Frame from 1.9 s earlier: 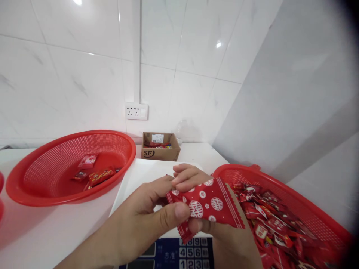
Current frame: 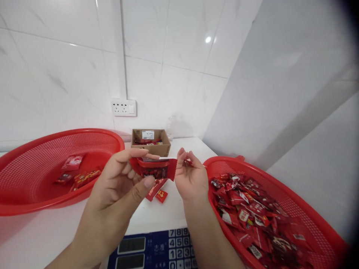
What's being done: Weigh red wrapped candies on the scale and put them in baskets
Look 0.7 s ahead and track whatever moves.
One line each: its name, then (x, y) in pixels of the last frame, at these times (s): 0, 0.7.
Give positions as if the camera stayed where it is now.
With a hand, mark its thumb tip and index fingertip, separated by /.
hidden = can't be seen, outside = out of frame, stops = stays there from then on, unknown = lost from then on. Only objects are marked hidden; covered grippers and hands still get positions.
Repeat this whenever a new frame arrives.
left hand: (152, 177)/(145, 151) (156, 179)/(152, 153)

